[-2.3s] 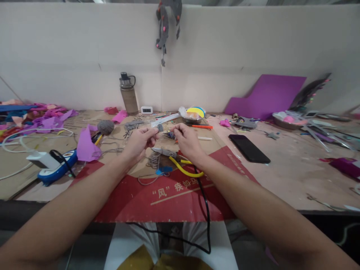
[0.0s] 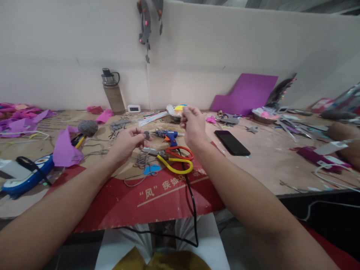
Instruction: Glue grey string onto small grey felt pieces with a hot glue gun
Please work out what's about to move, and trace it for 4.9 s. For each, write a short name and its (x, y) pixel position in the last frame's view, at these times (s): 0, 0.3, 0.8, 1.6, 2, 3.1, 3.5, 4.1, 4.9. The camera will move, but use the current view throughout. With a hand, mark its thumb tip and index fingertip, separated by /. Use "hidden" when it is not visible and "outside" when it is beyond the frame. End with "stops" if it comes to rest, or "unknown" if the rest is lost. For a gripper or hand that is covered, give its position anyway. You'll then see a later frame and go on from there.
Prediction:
small grey felt piece: (147, 135) (148, 138) (139, 134) hidden hidden hidden hidden hidden hidden
blue hot glue gun: (169, 137) (169, 137) (169, 137) (169, 137) (169, 137) (169, 137) (168, 137) (166, 139) (174, 115)
left hand: (149, 136)/(145, 137) (149, 140)/(149, 139) (142, 135)/(139, 134) (144, 136)/(140, 142) (136, 141)/(142, 141) (134, 134)/(135, 135) (144, 135)/(143, 141) (136, 125)/(135, 129) (145, 127)/(144, 129)
right hand: (181, 107)/(178, 114) (155, 124)/(156, 130) (165, 126)/(165, 133) (168, 162)/(165, 150) (168, 163)/(166, 152) (148, 150)/(150, 155) (151, 136)/(152, 142) (165, 131)/(170, 139) (172, 130)/(171, 122)

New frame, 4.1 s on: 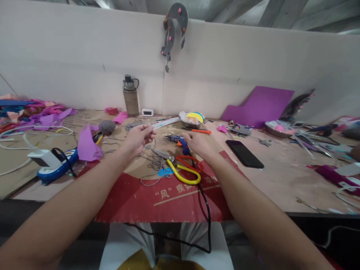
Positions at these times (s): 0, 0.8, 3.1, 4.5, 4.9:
blue hot glue gun: (181, 142) (192, 120) (188, 127) hidden hidden
left hand: (153, 127)/(153, 130) (161, 129)/(160, 131) (161, 132)/(158, 134) (174, 137)/(169, 143) (174, 140)/(170, 144)
right hand: (180, 134)/(184, 143) (188, 134)/(186, 126) (184, 136)/(184, 132) (177, 135)/(175, 132) (175, 137)/(175, 140)

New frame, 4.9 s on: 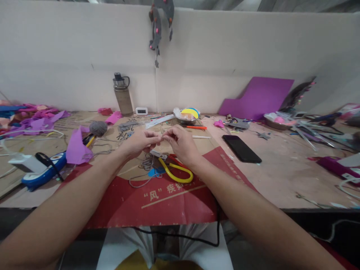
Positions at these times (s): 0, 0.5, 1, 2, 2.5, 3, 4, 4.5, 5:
small grey felt piece: hidden hidden hidden hidden hidden hidden (154, 127) (168, 134) (169, 133)
scissors with yellow and red handles: (170, 166) (170, 166) (170, 166) (172, 157) (173, 151) (191, 148) (233, 165) stops
small blue felt piece: hidden (132, 135) (132, 135) hidden hidden hidden hidden hidden (139, 134)
left hand: (164, 139)/(160, 144) (166, 139)/(161, 145) (166, 139)/(160, 144) (148, 125)/(145, 127) (150, 127)/(143, 132) (148, 123)/(146, 126) (156, 129)/(144, 129) (152, 133)/(149, 131) (137, 144)/(139, 146)

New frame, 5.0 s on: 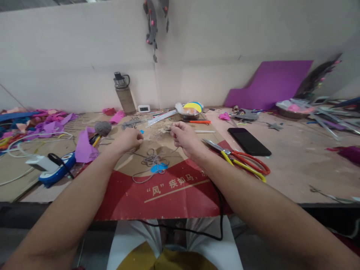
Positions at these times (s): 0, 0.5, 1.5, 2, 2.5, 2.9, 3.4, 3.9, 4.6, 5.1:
small grey felt piece: (169, 130) (163, 132) (160, 128) hidden hidden hidden hidden hidden hidden hidden
blue hot glue gun: (184, 132) (184, 132) (184, 132) (184, 132) (184, 132) (184, 132) (184, 132) (184, 132) (184, 132) (180, 111)
small blue felt piece: (141, 132) (158, 132) (141, 132) (162, 127) (157, 130) (161, 133) (162, 133) (146, 122) (147, 121) (143, 120)
left hand: (140, 142)/(142, 144) (159, 133)/(156, 129) (157, 130)/(155, 130) (163, 132)/(160, 127) (159, 130)/(156, 128) (164, 133)/(162, 134) (166, 135)/(165, 137) (148, 123)/(148, 126) (147, 121)/(149, 125) (144, 119)/(145, 121)
right hand: (171, 128)/(174, 129) (165, 132)/(169, 134) (165, 127)/(168, 129) (165, 128)/(167, 132) (167, 130)/(163, 132) (167, 132)/(164, 136) (167, 133)/(166, 137) (157, 147)/(155, 152) (186, 139)/(184, 139) (174, 128)/(175, 117)

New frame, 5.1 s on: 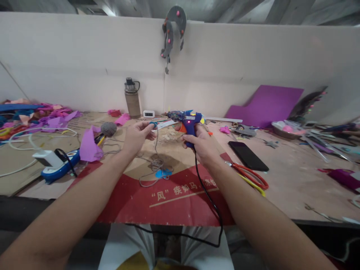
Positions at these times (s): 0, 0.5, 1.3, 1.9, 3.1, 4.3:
blue hot glue gun: (189, 120) (182, 124) (180, 126) (180, 126) (186, 128) hidden
small blue felt piece: (154, 124) (152, 123) (152, 123) (152, 123) (153, 124) (163, 131)
left hand: (155, 124)/(154, 126) (153, 123)/(153, 125) (153, 123)/(153, 125) (154, 124)/(154, 126) (154, 124)/(153, 127) (165, 132)/(162, 134)
right hand: (184, 135)/(184, 125) (179, 139)/(175, 129) (177, 139)/(175, 130) (177, 139)/(175, 129) (181, 138)/(181, 133) (168, 130)/(169, 132)

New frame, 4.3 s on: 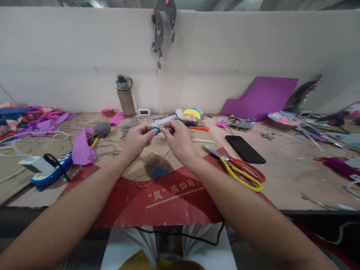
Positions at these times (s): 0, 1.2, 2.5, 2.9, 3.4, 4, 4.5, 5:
blue hot glue gun: hidden hidden hidden (188, 141) (188, 141) (188, 141) (188, 141) (179, 138)
small blue felt piece: (156, 130) (156, 132) (160, 136) (158, 135) (159, 133) (158, 134) (138, 120) (144, 120)
left hand: (158, 130)/(156, 133) (158, 132)/(157, 134) (160, 137)/(161, 138) (157, 134)/(157, 135) (161, 132)/(160, 132) (160, 132)/(157, 134) (138, 118)/(137, 120) (142, 118)/(142, 120)
right hand: (162, 128)/(163, 130) (162, 131)/(164, 133) (163, 135)/(164, 137) (162, 136)/(163, 133) (163, 133)/(164, 136) (161, 131)/(163, 138) (156, 142)/(159, 150) (182, 144)/(186, 146)

